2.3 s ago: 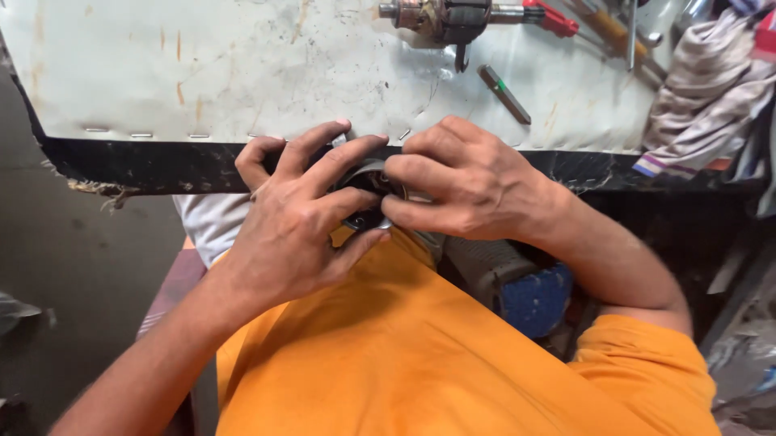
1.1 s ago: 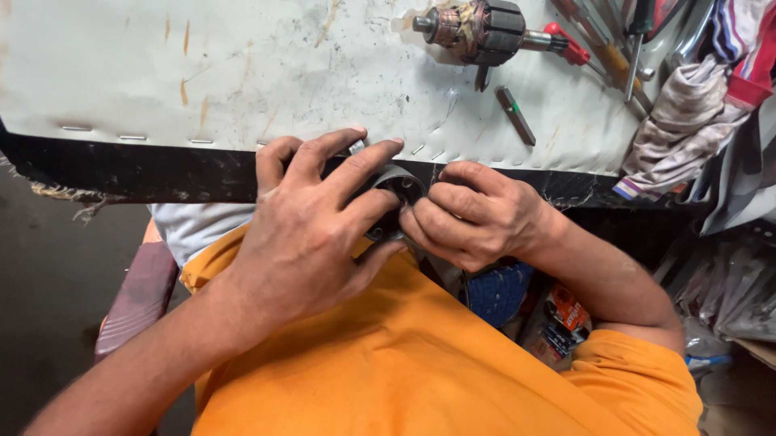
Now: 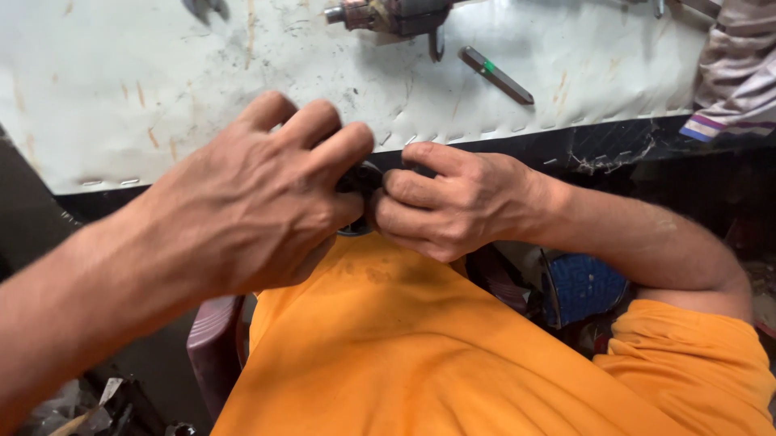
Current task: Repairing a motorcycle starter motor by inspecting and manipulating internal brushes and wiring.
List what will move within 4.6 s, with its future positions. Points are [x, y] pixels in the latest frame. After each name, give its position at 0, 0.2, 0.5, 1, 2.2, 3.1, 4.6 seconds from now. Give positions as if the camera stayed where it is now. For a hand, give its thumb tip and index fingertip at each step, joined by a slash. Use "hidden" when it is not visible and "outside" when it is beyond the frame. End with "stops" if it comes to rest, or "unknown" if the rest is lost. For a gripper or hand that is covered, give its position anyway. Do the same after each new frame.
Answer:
left hand: [337, 219]/[313, 211] [342, 210]/[311, 206] [315, 207]/[313, 200] [335, 195]/[309, 202] [315, 206]/[286, 207] [340, 184]/[320, 198] [329, 206]/[341, 187]
right hand: [385, 211]/[397, 203] [389, 208]/[394, 199] [386, 206]/[389, 198] [384, 210]/[387, 201] [380, 215]/[385, 205] [380, 204]/[378, 197] [384, 217]/[396, 205]

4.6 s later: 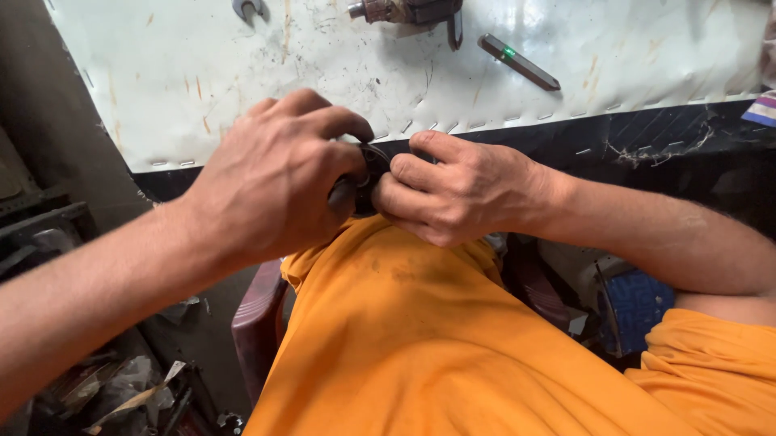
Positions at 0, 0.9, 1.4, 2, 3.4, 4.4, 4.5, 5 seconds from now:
gray metal starter motor end cap with brushes: [361, 179] [362, 181] [359, 180] [377, 177] [362, 188] [386, 172] [383, 174] [360, 182]
left hand: [341, 188]/[354, 171] [338, 207]/[334, 179] [344, 188]/[338, 198] [353, 192]/[340, 195] [316, 201]/[311, 189] [358, 204]/[321, 188] [357, 202]/[321, 193] [340, 208]/[348, 174]
right hand: [395, 200]/[407, 188] [389, 189]/[396, 183] [389, 200]/[393, 185] [391, 203]/[399, 193] [383, 201]/[378, 189] [387, 204]/[383, 191] [391, 199]/[389, 188] [387, 196]/[397, 188]

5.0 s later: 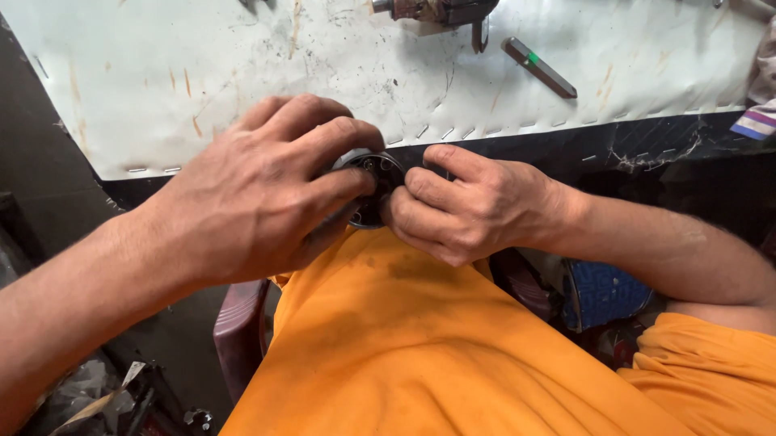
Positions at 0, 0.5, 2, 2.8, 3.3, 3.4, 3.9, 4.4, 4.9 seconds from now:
left hand: [350, 216]/[359, 179] [346, 221]/[364, 192] [341, 204]/[347, 180] [348, 196]/[343, 183] [379, 203]/[369, 185] [377, 212]/[386, 175] [341, 209]/[336, 190] [318, 208]/[300, 199] [328, 204]/[329, 186]
right hand: [399, 202]/[409, 193] [399, 202]/[404, 196] [392, 203]/[391, 201] [385, 229]/[393, 231] [384, 229]/[405, 224] [384, 238]/[405, 223] [388, 235]/[413, 226] [391, 231]/[416, 222] [394, 227]/[427, 219]

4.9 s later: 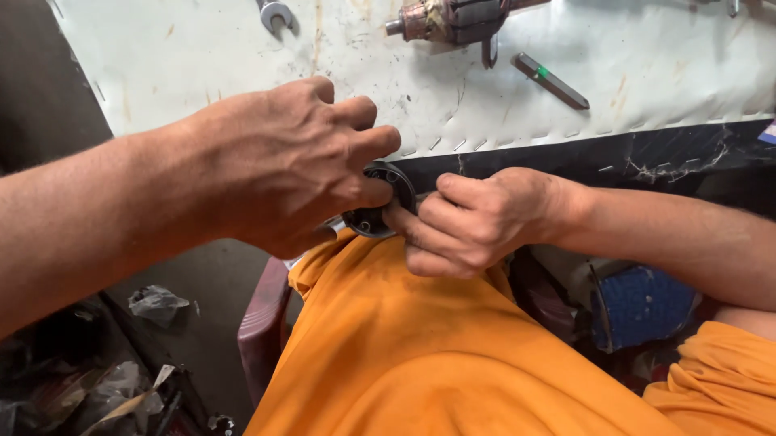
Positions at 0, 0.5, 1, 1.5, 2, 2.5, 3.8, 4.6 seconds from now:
gray metal starter motor end cap with brushes: [377, 199] [384, 201] [394, 191] [397, 192] [384, 189] [382, 195] [376, 192] [375, 190]
left hand: [345, 208]/[348, 191] [361, 196]/[330, 202] [353, 198]/[336, 193] [379, 191]/[350, 198] [373, 210]/[372, 183] [379, 201]/[374, 188] [371, 200]/[357, 210] [368, 193]/[338, 197]

